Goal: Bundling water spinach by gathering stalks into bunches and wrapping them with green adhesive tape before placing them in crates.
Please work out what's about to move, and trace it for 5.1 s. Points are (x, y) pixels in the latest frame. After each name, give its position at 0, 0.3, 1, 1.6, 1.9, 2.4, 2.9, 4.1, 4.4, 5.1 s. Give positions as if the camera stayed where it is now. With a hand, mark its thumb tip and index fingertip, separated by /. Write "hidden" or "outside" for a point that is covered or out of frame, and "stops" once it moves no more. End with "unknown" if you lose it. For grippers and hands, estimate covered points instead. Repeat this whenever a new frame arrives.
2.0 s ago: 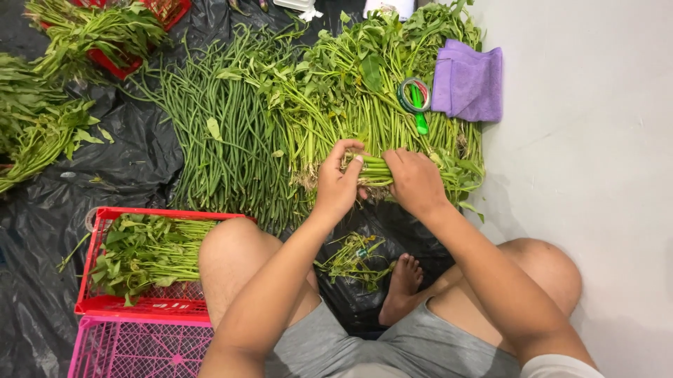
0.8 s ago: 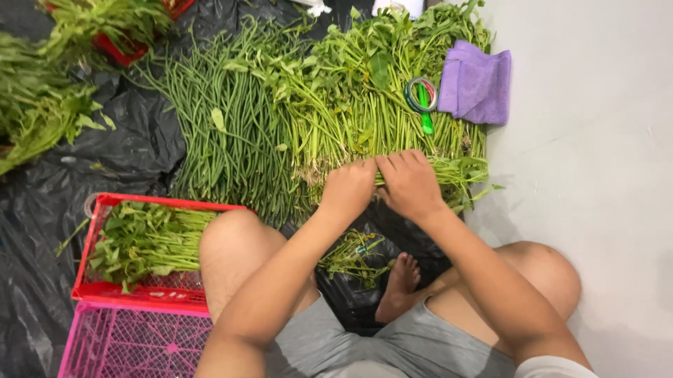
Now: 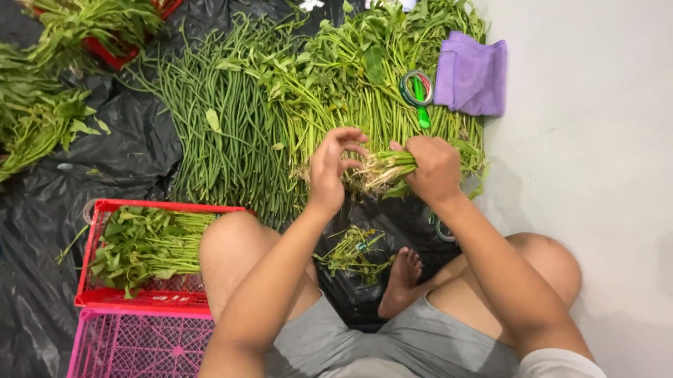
bunch of water spinach: (419, 163) (421, 169) (432, 160) (436, 151) (440, 155) (434, 160) (423, 163) (426, 170) (432, 174) (410, 156)
left hand: (332, 139)/(361, 131) (397, 180)/(391, 153) (383, 158)/(381, 161) (380, 164)/(375, 164) (376, 164)/(377, 163) (376, 162)/(375, 165) (329, 144)/(354, 130) (364, 159)/(389, 154) (366, 160)/(382, 145) (347, 171)/(343, 170)
right hand: (391, 146)/(409, 154) (386, 161)/(398, 158) (404, 156)/(404, 151) (401, 141)/(404, 151) (402, 143)/(406, 154) (397, 143)/(405, 153) (391, 144)/(409, 153) (395, 152)/(403, 159) (400, 157)/(404, 161) (415, 162)/(411, 145)

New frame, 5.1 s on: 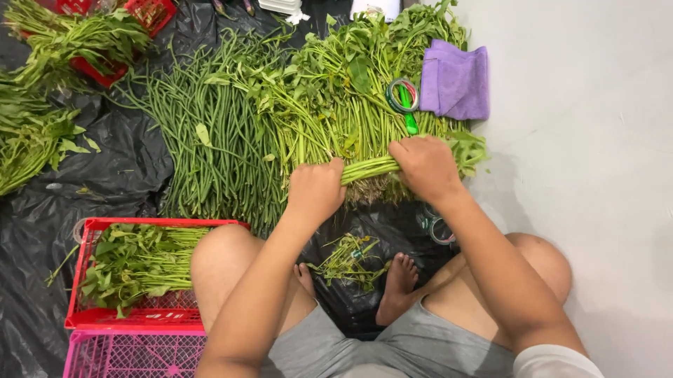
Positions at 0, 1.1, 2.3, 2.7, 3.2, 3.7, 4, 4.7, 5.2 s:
bunch of water spinach: (397, 162) (359, 120) (399, 132) (400, 133) (331, 111) (360, 113) (363, 113) (321, 131) (290, 139)
left hand: (335, 179)/(332, 178) (362, 167)/(365, 177) (383, 193)/(375, 207) (385, 194)/(378, 209) (344, 160)/(349, 176) (367, 170)/(363, 188) (368, 173)/(360, 191) (339, 156)/(343, 173) (302, 148)/(320, 165)
right hand: (402, 168)/(397, 151) (360, 166)/(360, 159) (406, 141)/(409, 134) (459, 112)/(462, 117) (384, 229)/(371, 191) (383, 164)/(382, 136) (386, 158)/(390, 124) (389, 152)/(394, 119) (371, 198)/(370, 186)

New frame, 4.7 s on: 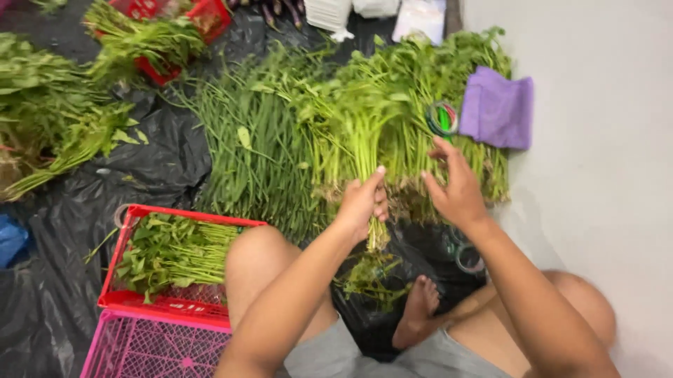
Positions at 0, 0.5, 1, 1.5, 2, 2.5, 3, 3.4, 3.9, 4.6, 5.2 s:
bunch of water spinach: (364, 142) (332, 146) (329, 139) (344, 136) (348, 147) (382, 150) (386, 145) (376, 140) (369, 146) (366, 148) (387, 148)
roll of green tape: (442, 119) (442, 119) (442, 119) (457, 124) (472, 147) (411, 199) (415, 212) (417, 203) (411, 201) (410, 199) (420, 216)
left hand: (379, 167)/(380, 184) (342, 156)/(357, 174) (336, 155)/(351, 175) (353, 154)/(365, 175) (365, 163)/(371, 180) (408, 185)/(393, 196) (405, 193)/(394, 195) (390, 183)/(385, 188) (389, 180)/(383, 190) (386, 178)/(381, 187) (396, 189)/(388, 196)
right hand: (426, 169)/(435, 137) (399, 213)/(400, 201) (436, 166)/(439, 148) (441, 160)/(439, 144) (452, 157)/(465, 151) (408, 208)/(414, 203) (416, 204)/(428, 174) (415, 214)/(440, 173) (405, 212)/(433, 184) (414, 208)/(430, 183) (402, 227)/(432, 175)

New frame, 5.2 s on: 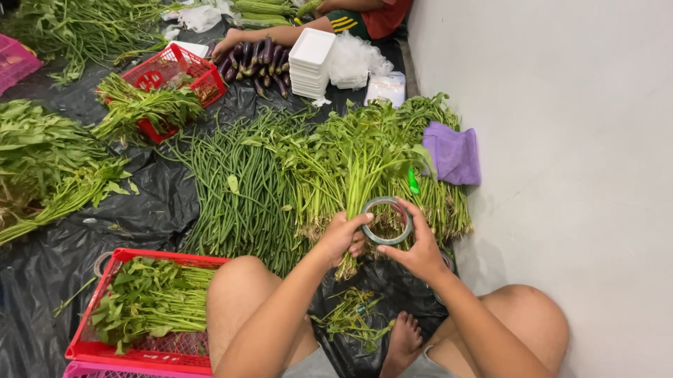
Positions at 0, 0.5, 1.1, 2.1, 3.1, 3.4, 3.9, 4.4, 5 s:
bunch of water spinach: (361, 181) (352, 180) (355, 182) (357, 184) (359, 182) (359, 183) (359, 183) (341, 183) (341, 186)
roll of green tape: (386, 220) (382, 212) (383, 215) (376, 220) (377, 226) (379, 225) (377, 226) (372, 218) (373, 218)
right hand: (377, 247)/(398, 199) (380, 237)/(393, 217) (376, 238)/(394, 208) (380, 239)/(375, 240) (382, 245)/(374, 244) (385, 245)/(376, 243) (382, 244)/(372, 244) (383, 237)/(391, 230) (384, 236)/(386, 237)

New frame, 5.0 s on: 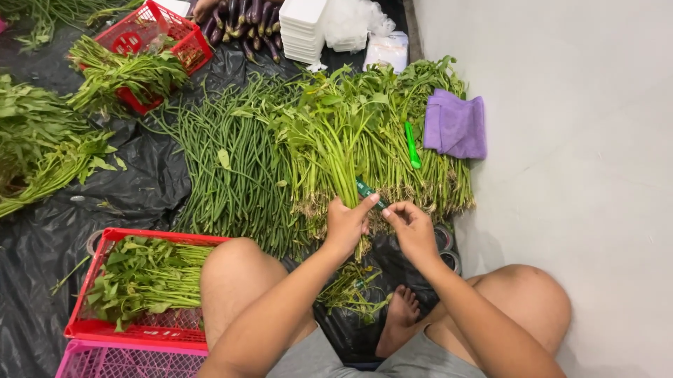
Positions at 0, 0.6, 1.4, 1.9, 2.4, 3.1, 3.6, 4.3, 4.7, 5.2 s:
bunch of water spinach: (339, 163) (338, 164) (332, 165) (326, 166) (330, 169) (326, 169) (324, 174) (320, 166) (309, 161) (329, 167)
roll of green tape: (373, 196) (370, 197) (368, 197) (366, 196) (368, 197) (366, 201) (365, 197) (365, 194) (352, 192) (362, 202)
left hand: (374, 195)/(367, 205) (374, 197)/(366, 208) (368, 193)/(363, 210) (369, 194)/(366, 209) (376, 202)/(372, 210) (367, 196)/(364, 205) (364, 195)/(362, 209) (358, 188)/(357, 202) (342, 180)/(342, 195) (359, 193)/(354, 205)
right hand: (385, 214)/(387, 215) (383, 214)/(385, 213) (380, 215)/(389, 212) (378, 211)/(383, 209) (383, 213)/(380, 212) (387, 217)/(383, 218) (380, 214)/(379, 216) (380, 213)/(381, 217) (393, 208)/(388, 200) (382, 220)/(372, 216)

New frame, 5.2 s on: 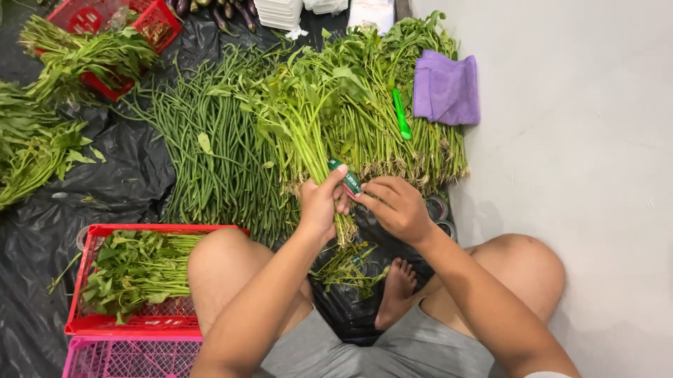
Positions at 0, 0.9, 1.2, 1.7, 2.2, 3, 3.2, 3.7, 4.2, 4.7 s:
bunch of water spinach: (307, 142) (307, 137) (313, 129) (301, 135) (300, 135) (340, 128) (368, 148) (383, 182) stops
roll of green tape: (345, 178) (342, 185) (375, 216) (333, 261) (334, 253) (357, 219) (361, 198) (367, 221) (359, 219) (363, 216)
left hand: (342, 168)/(337, 181) (329, 158)/(330, 178) (325, 153)/(325, 171) (334, 155)/(341, 172) (345, 151)/(342, 157) (347, 168)/(339, 161) (348, 191)/(343, 179) (347, 202)/(353, 194) (353, 191)/(353, 190) (352, 183)/(351, 190)
right hand: (366, 198)/(356, 195) (362, 203)/(358, 202) (366, 207)/(373, 209) (343, 246)/(341, 247) (349, 244)/(353, 245) (367, 215)/(370, 215) (369, 200)/(369, 199) (365, 201)/(370, 203) (364, 204)/(369, 203) (369, 196)/(375, 197)

